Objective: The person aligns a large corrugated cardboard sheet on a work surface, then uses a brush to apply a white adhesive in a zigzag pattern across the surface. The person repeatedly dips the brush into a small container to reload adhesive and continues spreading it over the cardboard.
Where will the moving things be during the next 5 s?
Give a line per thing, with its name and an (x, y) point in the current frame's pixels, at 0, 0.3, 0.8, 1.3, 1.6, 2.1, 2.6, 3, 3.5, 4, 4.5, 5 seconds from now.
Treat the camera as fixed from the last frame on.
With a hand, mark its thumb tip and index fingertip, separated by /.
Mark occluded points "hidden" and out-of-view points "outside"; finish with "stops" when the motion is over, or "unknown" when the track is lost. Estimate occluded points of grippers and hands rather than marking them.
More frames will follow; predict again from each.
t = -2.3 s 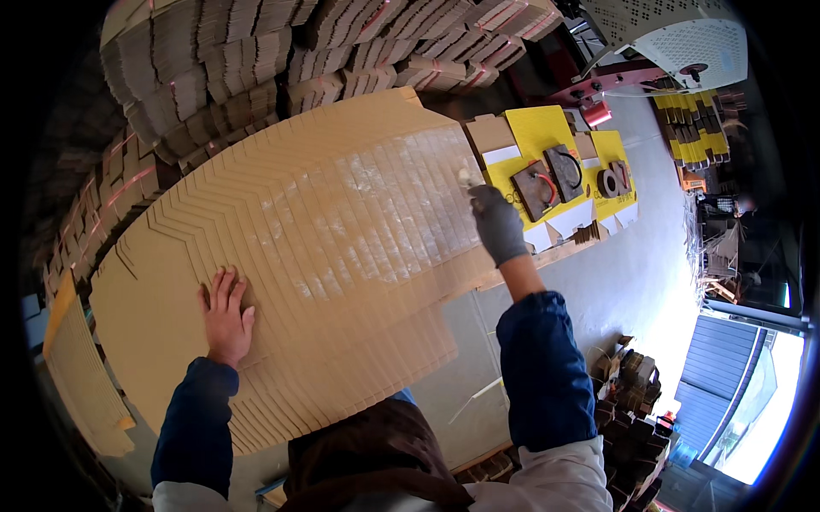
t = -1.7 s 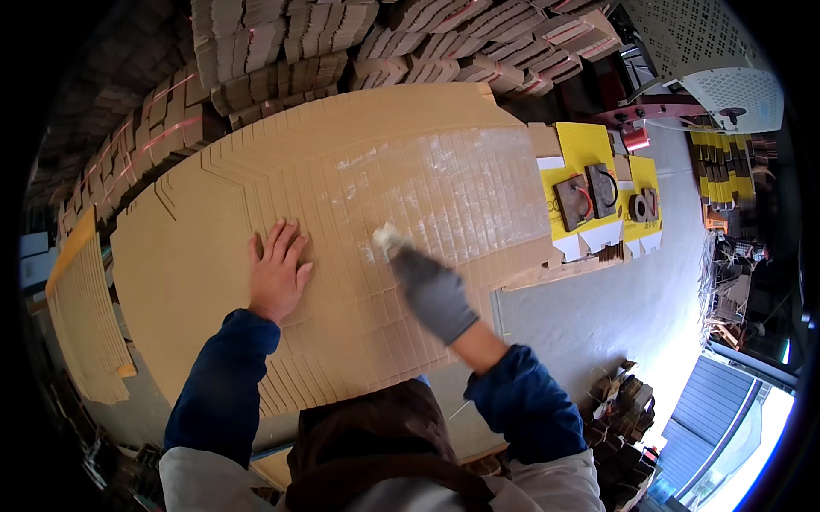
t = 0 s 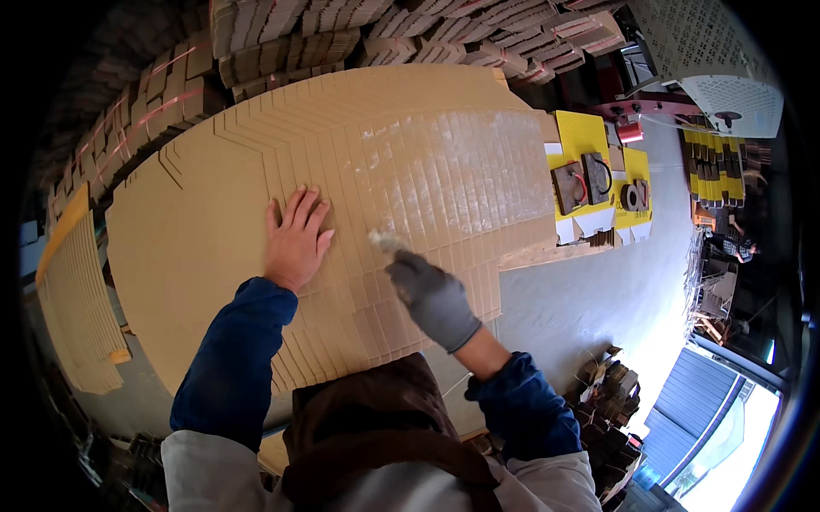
glue brush with wooden handle: (391, 247) (428, 242) (487, 229) (507, 227) (499, 224) (464, 200) (486, 200) (453, 223) (366, 235) (428, 170) (458, 158) (388, 141)
right hand: (424, 260)/(417, 249) (444, 269)/(433, 259) (478, 260)/(473, 254) (498, 248)/(495, 245) (497, 250)/(493, 243) (472, 218)/(466, 209) (487, 203)/(483, 197) (451, 232)/(450, 225) (389, 241)/(388, 228) (429, 168)/(426, 169) (493, 155)/(483, 150) (418, 142)/(408, 135)

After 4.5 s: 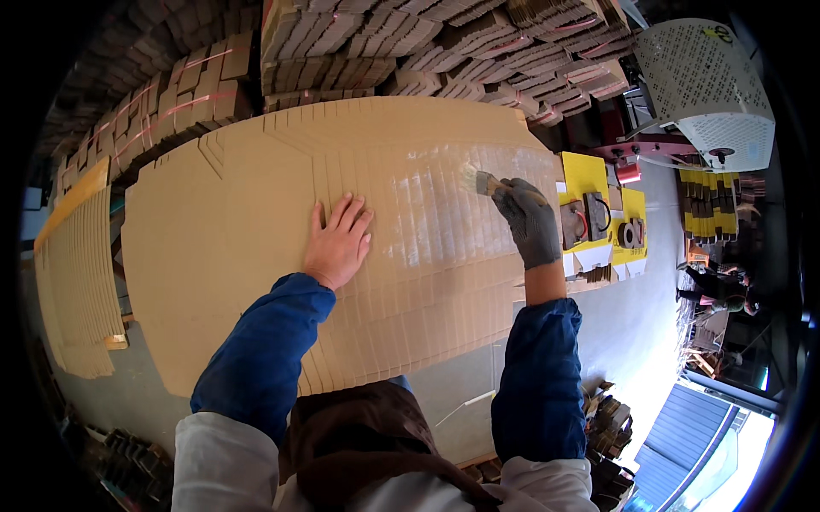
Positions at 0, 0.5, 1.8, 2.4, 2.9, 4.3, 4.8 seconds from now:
glue brush with wooden handle: (491, 186) (432, 164) (540, 343) (476, 290) (462, 276) (520, 321) (564, 285)
left hand: (366, 235)/(368, 213) (367, 238)/(367, 214) (327, 227)/(332, 198) (311, 218)/(302, 183) unknown
right hand: (521, 185)/(512, 181) (459, 169)/(448, 162) (542, 342)/(542, 339) (470, 294)/(473, 290) (458, 277)/(458, 275) (531, 333)/(527, 323) (588, 307)/(581, 297)

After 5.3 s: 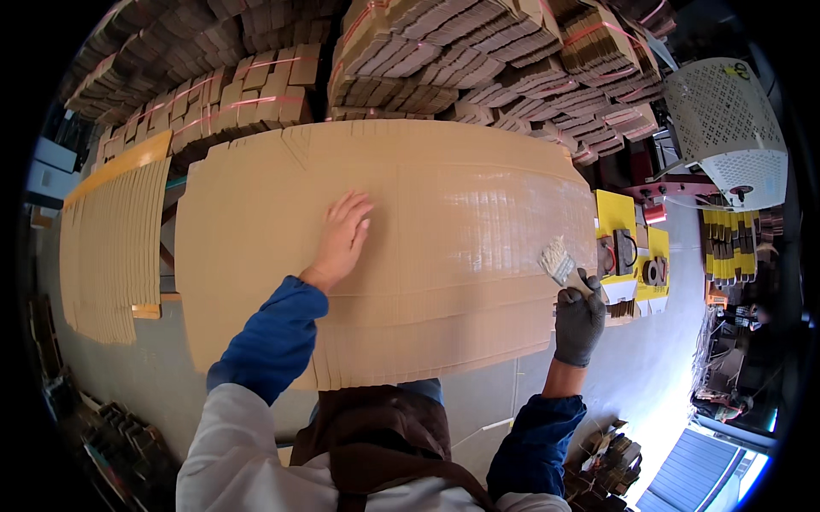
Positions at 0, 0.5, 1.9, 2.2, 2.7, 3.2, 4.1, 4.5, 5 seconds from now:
glue brush with wooden handle: (568, 273) (433, 235) (447, 174) (476, 179) (461, 226) (484, 258) (406, 264) (420, 249) (420, 261)
left hand: (367, 225)/(373, 208) (345, 246)/(345, 224) (349, 252)/(349, 230) stops
right hand: (596, 294)/(592, 279) (460, 229)/(454, 229) (462, 160)/(463, 165) (493, 167)/(494, 170) (459, 224)/(462, 223) (480, 262)/(481, 259) (418, 264)/(421, 261) (419, 251)/(422, 248) (422, 263)/(425, 259)

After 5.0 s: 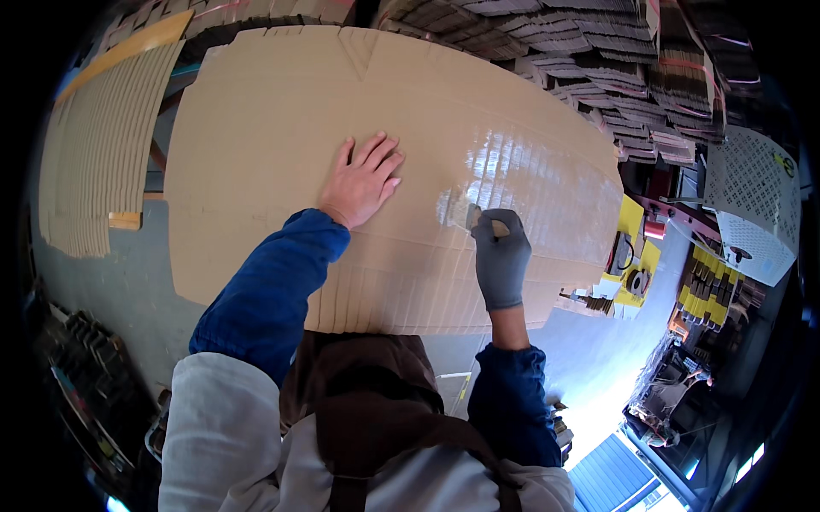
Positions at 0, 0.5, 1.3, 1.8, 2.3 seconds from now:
glue brush with wooden handle: (475, 219) (468, 237) (482, 213) (486, 178) (482, 187)
right hand: (477, 221)/(481, 218) (464, 246)/(471, 237) (480, 221)/(484, 217) (486, 178)/(489, 178) (482, 184)/(486, 182)

